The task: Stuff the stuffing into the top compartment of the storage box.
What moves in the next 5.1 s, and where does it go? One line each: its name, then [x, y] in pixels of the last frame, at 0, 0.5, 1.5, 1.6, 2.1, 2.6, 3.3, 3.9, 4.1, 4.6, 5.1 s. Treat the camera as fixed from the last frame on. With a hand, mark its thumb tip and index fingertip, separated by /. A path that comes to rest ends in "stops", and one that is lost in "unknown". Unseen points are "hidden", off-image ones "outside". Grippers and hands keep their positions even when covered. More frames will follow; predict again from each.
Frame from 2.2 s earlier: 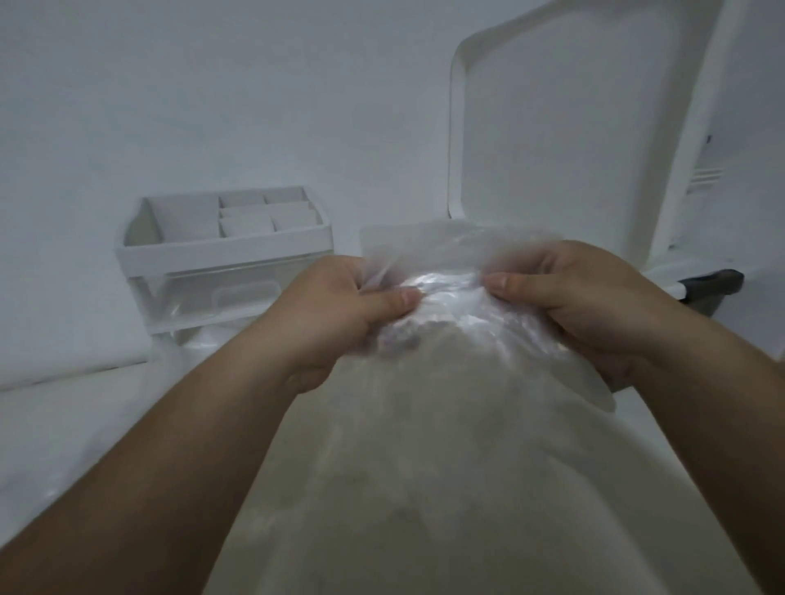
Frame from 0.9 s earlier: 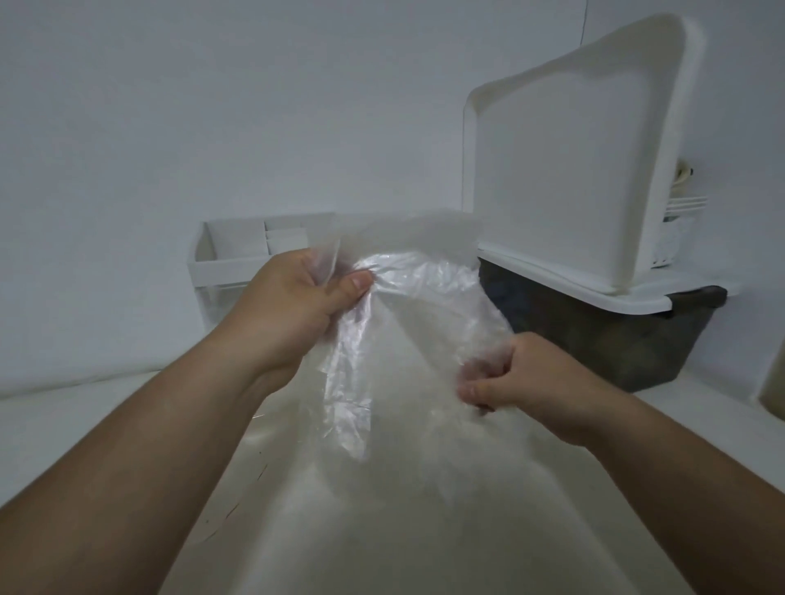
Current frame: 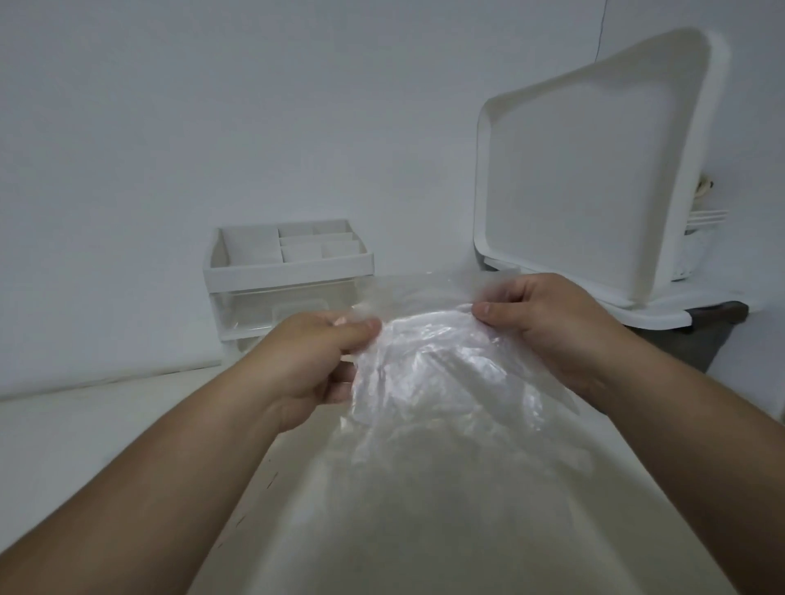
clear plastic glove: [448, 380] [462, 370] [306, 363] [306, 366] [289, 357] [319, 381] [325, 378] [317, 365] [314, 365] [308, 366] [299, 357]
left hand: [384, 326]/[383, 337] [427, 314]/[411, 304] [254, 336]/[250, 353] [255, 338]/[252, 356] [238, 312]/[231, 294] [283, 383]/[306, 351] [280, 411]/[309, 354] [246, 386]/[280, 356] [245, 393]/[261, 376] [242, 402]/[260, 372] [431, 354]/[450, 342]
right hand: [472, 312]/[478, 327] [441, 306]/[442, 314] [312, 353]/[311, 352] [317, 356]/[312, 354] [328, 362]/[308, 367] [333, 377]/[309, 380] [350, 354]/[344, 358] [364, 377]/[359, 376] [372, 366]/[342, 350] [359, 388]/[332, 368] [496, 343]/[486, 344]

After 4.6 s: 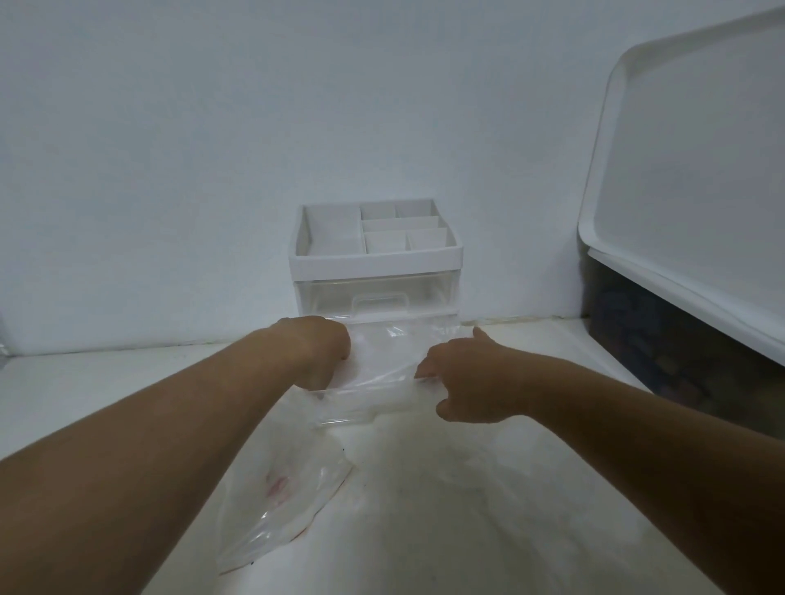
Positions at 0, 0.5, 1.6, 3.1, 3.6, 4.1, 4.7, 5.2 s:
clear plastic glove: [552, 485] [552, 485] [604, 461] [613, 455] [624, 458] [629, 470] [611, 414] [601, 386]
left hand: [320, 392]/[338, 360] [527, 380]/[549, 364] [556, 410]/[555, 397] [562, 402]/[543, 365] [573, 408]/[583, 410] [572, 425]/[594, 427] [557, 366]/[561, 377] [527, 341]/[528, 347]
right hand: [439, 399]/[410, 370] [604, 367]/[592, 369] [626, 453]/[627, 403] [654, 420]/[654, 423] [644, 426]/[651, 439] [625, 438]/[634, 373] [612, 384]/[620, 361] [613, 333]/[614, 314]

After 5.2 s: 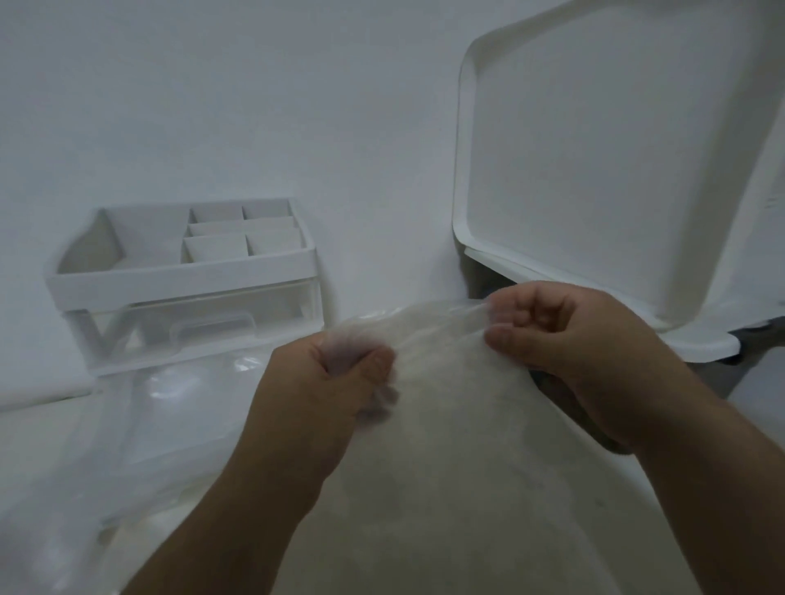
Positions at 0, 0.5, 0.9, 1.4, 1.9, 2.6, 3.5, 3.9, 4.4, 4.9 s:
clear plastic glove: [454, 411] [445, 411] [444, 423] [441, 427] [449, 419] [460, 415] [465, 423] [465, 417] [432, 409] [425, 408]
left hand: [387, 356]/[390, 363] [391, 359]/[398, 365] [397, 363]/[404, 374] [387, 361]/[390, 375] [402, 361]/[411, 372] [397, 358]/[406, 381] [398, 356]/[410, 368] [402, 358]/[414, 365] [361, 327]/[378, 353] [357, 320]/[380, 334]
right hand: [473, 334]/[477, 311] [461, 359]/[460, 344] [433, 357]/[435, 370] [452, 343]/[443, 360] [450, 352]/[468, 332] [496, 329]/[498, 318] [515, 273]/[472, 303] [506, 341]/[503, 315] [497, 417]/[491, 398] [500, 364]/[483, 369]

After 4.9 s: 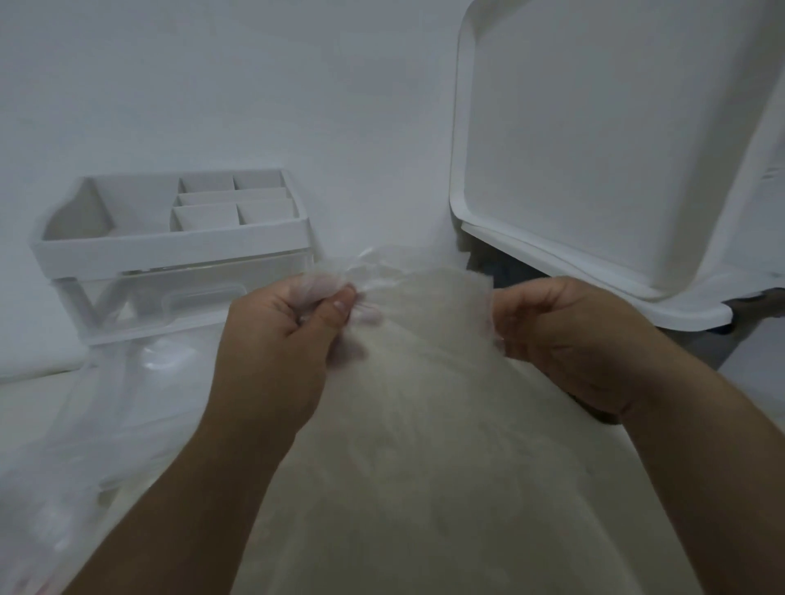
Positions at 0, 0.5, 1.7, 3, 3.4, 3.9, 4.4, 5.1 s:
clear plastic glove: [417, 374] [413, 370] [405, 376] [436, 384] [446, 381] [443, 375] [463, 370] [520, 386]
left hand: [349, 287]/[371, 301] [347, 288]/[368, 303] [304, 279]/[322, 294] [368, 305]/[384, 323] [386, 314]/[401, 325] [374, 315]/[386, 328] [413, 332]/[403, 333] [487, 325]/[393, 208]
right hand: [493, 333]/[475, 336] [453, 359]/[438, 325] [517, 357]/[501, 366] [485, 292]/[475, 281] [477, 279]/[485, 287] [472, 305]/[486, 327] [484, 292]/[487, 315] [508, 303]/[532, 336]

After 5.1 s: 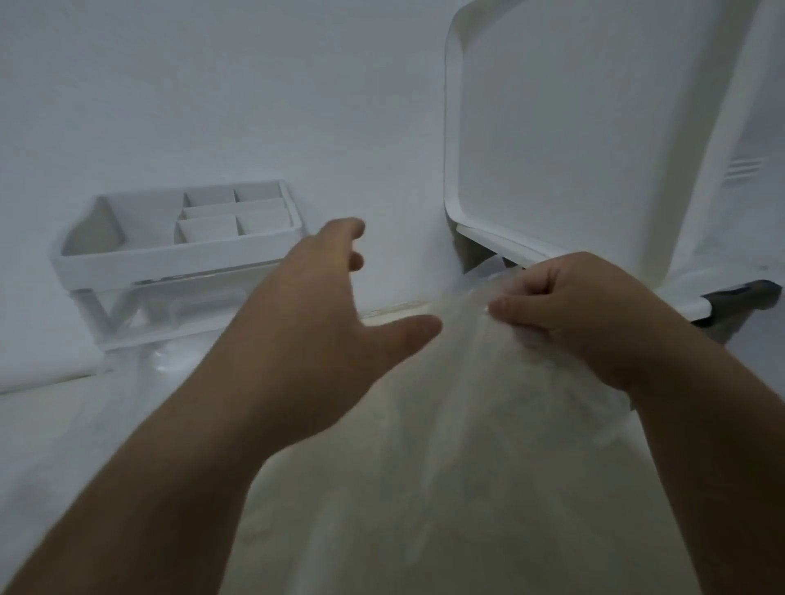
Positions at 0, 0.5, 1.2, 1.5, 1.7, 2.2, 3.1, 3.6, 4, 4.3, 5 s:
clear plastic glove: [497, 380] [431, 375] [155, 318] [151, 363] [152, 362] [182, 377] [194, 364] [174, 390] stops
left hand: [454, 323]/[374, 217] [429, 328]/[410, 341] [175, 293]/[162, 304] [150, 342]/[144, 358] [144, 345]/[142, 363] [171, 388]/[198, 363] [160, 441]/[206, 381] [148, 409]/[211, 335] [419, 471]/[421, 431] [404, 440]/[387, 480] [404, 465]/[387, 458]
right hand: [488, 302]/[510, 333] [451, 367]/[464, 362] [238, 293]/[224, 282] [209, 360]/[239, 366] [204, 391]/[216, 347] [215, 408]/[213, 378] [258, 433]/[257, 382] [285, 384]/[266, 332] [435, 447]/[463, 398] [461, 442]/[437, 405] [458, 400]/[455, 384]

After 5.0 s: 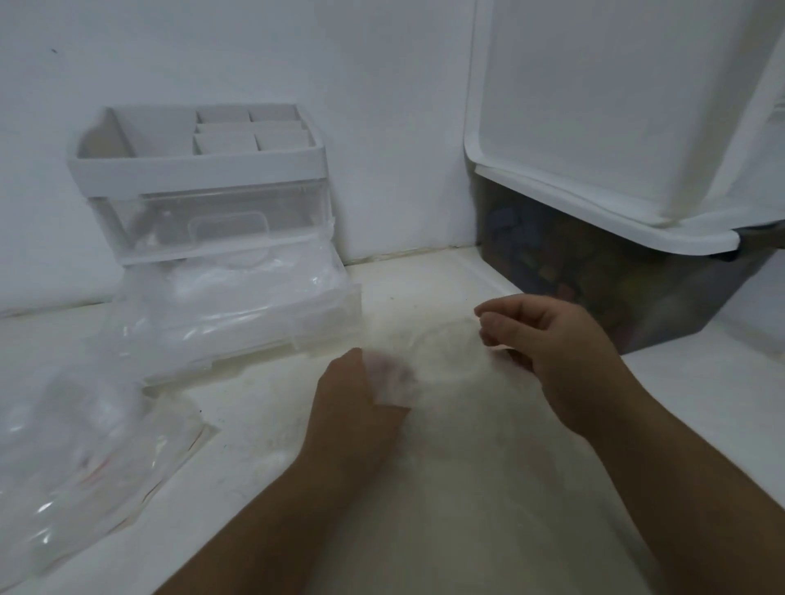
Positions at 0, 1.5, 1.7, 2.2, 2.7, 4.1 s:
clear plastic glove: [448, 399] [453, 323] [420, 292] [401, 278] [409, 286] [430, 255]
left hand: [424, 382]/[405, 378] [446, 317]/[422, 315] [371, 268]/[373, 262] [372, 250]/[361, 245] [346, 278]/[333, 259] [348, 270]/[356, 277]
right hand: [479, 323]/[477, 308] [475, 287]/[470, 288] [452, 249]/[449, 265] [429, 234]/[424, 231] [433, 223]/[418, 226] [477, 168]/[460, 183]

